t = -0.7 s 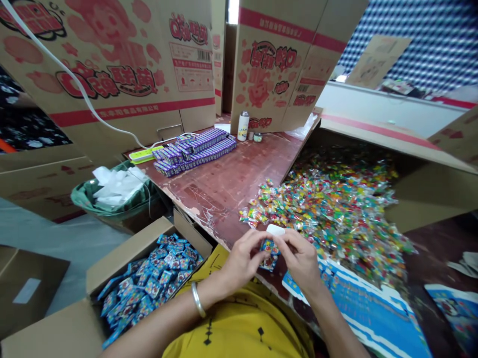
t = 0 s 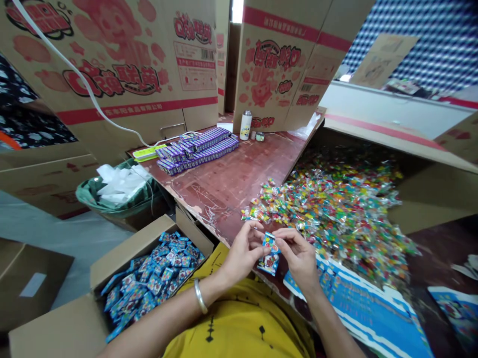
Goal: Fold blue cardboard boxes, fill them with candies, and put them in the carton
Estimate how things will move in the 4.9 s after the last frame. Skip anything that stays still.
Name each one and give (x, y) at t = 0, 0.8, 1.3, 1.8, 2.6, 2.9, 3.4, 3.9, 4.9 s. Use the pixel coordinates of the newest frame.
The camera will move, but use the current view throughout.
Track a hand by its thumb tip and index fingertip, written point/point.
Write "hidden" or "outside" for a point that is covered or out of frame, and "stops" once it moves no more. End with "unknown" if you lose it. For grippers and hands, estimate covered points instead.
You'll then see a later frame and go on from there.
small blue candy box: (269, 255) (264, 248) (160, 263) hidden hidden hidden hidden hidden hidden
small blue candy box: hidden hidden hidden (290, 274) (303, 265) (306, 254) (288, 246) (286, 247) (274, 260)
left hand: (273, 251)/(264, 231) (266, 246)/(264, 229) (157, 281)/(171, 269) (233, 254)/(241, 255) (293, 310)/(299, 297) (299, 280)/(299, 253) (292, 255)/(298, 244) (283, 249)/(287, 250) (275, 257)/(271, 241)
right hand: (278, 241)/(278, 239) (262, 264)/(267, 229) (268, 268)/(276, 229) unknown

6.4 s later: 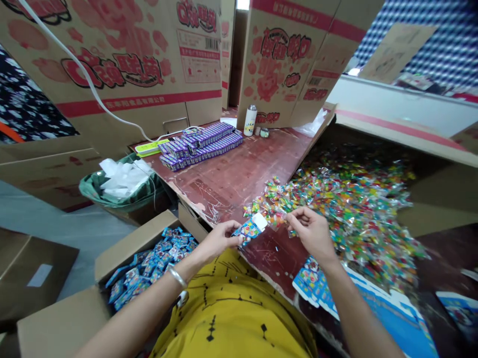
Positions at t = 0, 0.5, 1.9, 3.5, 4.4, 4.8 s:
small blue candy box: (249, 231) (265, 236) (272, 248) hidden hidden hidden
small blue candy box: hidden hidden hidden (304, 277) (316, 265) (292, 254)
left hand: (246, 241)/(246, 235) (263, 249)/(262, 239) (273, 256)/(269, 231) (264, 279)/(275, 281) (318, 292)/(312, 251) (303, 264)/(308, 250)
right hand: (289, 215)/(290, 221) (284, 221)/(284, 226) (274, 231)/(277, 235) unknown

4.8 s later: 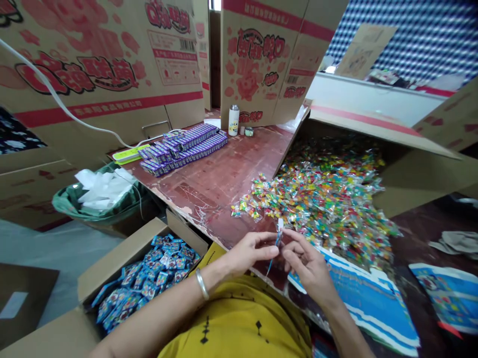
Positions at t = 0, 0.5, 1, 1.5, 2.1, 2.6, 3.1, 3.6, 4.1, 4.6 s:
small blue candy box: (276, 247) (271, 241) (267, 254) (262, 254) (259, 251) (257, 246) (258, 239) (268, 238) (268, 249) (265, 247)
clear packet of colorful candies: hidden hidden hidden hidden hidden hidden (299, 215) (271, 227) hidden hidden
left hand: (284, 254)/(290, 241) (272, 241)/(274, 236) (269, 251)/(270, 236) (264, 248)/(260, 231) (260, 245)/(261, 229) (253, 245)/(248, 231) (261, 249)/(258, 239) (271, 247)/(267, 232) (273, 254)/(269, 237) (268, 249)/(261, 228)
right hand: (287, 250)/(283, 237) (280, 242)/(284, 239) (275, 242)/(275, 239) (269, 235)/(273, 236) (263, 251)/(264, 234) (287, 232)/(286, 218) (301, 209)/(300, 207) (279, 223)/(275, 224) (274, 234)/(271, 237) (268, 232)/(272, 232)

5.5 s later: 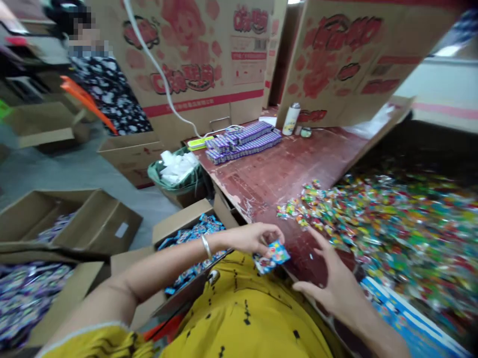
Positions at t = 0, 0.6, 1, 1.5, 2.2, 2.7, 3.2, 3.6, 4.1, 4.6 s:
small blue candy box: hidden (361, 300) (361, 300) (359, 274) (322, 269) (317, 257) (313, 270) (314, 269) (306, 267) (297, 262)
left hand: (272, 259)/(281, 246) (258, 241)/(265, 246) (349, 353)/(362, 345) (371, 320)/(373, 283) (347, 274)/(348, 280) (331, 257)/(323, 231) (330, 266)/(323, 248) (325, 268)/(323, 245) (323, 262)/(322, 245) (301, 254)/(297, 239)
right hand: (299, 273)/(311, 232) (373, 276)/(373, 265) (393, 289)/(382, 280) (401, 280)/(399, 288) (342, 276)/(345, 276) (341, 258)/(346, 245) (339, 256)/(344, 253) (331, 251)/(333, 255) (321, 270)/(323, 250) (353, 276)/(355, 268)

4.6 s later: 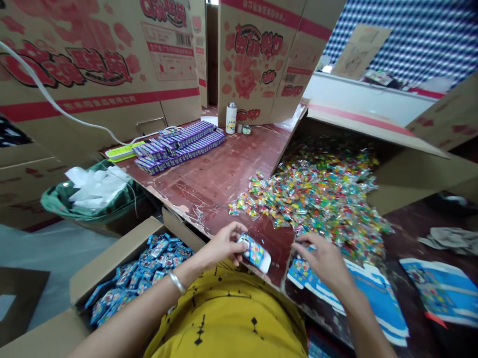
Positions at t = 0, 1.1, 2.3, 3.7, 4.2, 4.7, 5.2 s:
small blue candy box: (255, 253) (273, 241) (272, 249) hidden hidden hidden hidden
small blue candy box: hidden hidden hidden (304, 264) (304, 264) (307, 261) (290, 243)
left hand: (251, 246)/(248, 233) (276, 249)/(272, 234) (270, 254)/(269, 228) (182, 258)/(183, 262) (297, 303)/(309, 292) (299, 312)/(306, 294) (300, 262)/(297, 230)
right hand: (293, 248)/(294, 241) (287, 230)/(282, 227) (275, 229)/(278, 237) unknown

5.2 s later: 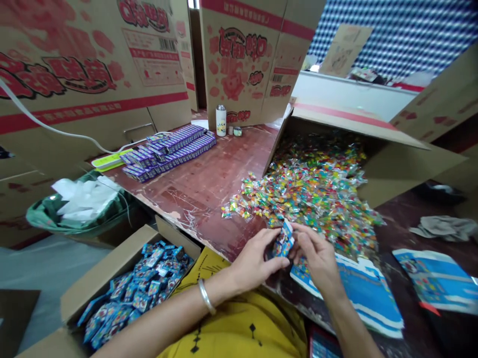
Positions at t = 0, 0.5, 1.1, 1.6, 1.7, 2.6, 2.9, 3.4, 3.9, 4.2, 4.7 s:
small blue candy box: (282, 244) (262, 246) (263, 255) (257, 260) (255, 256) (233, 268) (219, 254) (233, 235) (242, 239) (245, 244) (247, 244)
left hand: (290, 264)/(288, 230) (266, 249)/(272, 245) (264, 257)/(264, 238) (258, 254)/(251, 236) (255, 254)/(251, 234) (230, 257)/(222, 249) (212, 268)/(221, 251) (231, 246)/(235, 232) (242, 247)/(240, 224) (244, 247)/(236, 226) (244, 251)/(241, 221)
right hand: (297, 236)/(288, 229) (277, 245)/(279, 235) (269, 242)/(269, 238) (262, 239)/(266, 242) (260, 238)/(263, 236) (244, 224)/(239, 218) (225, 215)/(221, 214) (239, 214)/(238, 215) (246, 229)/(244, 226) (248, 227)/(252, 219) (247, 225)/(251, 229)

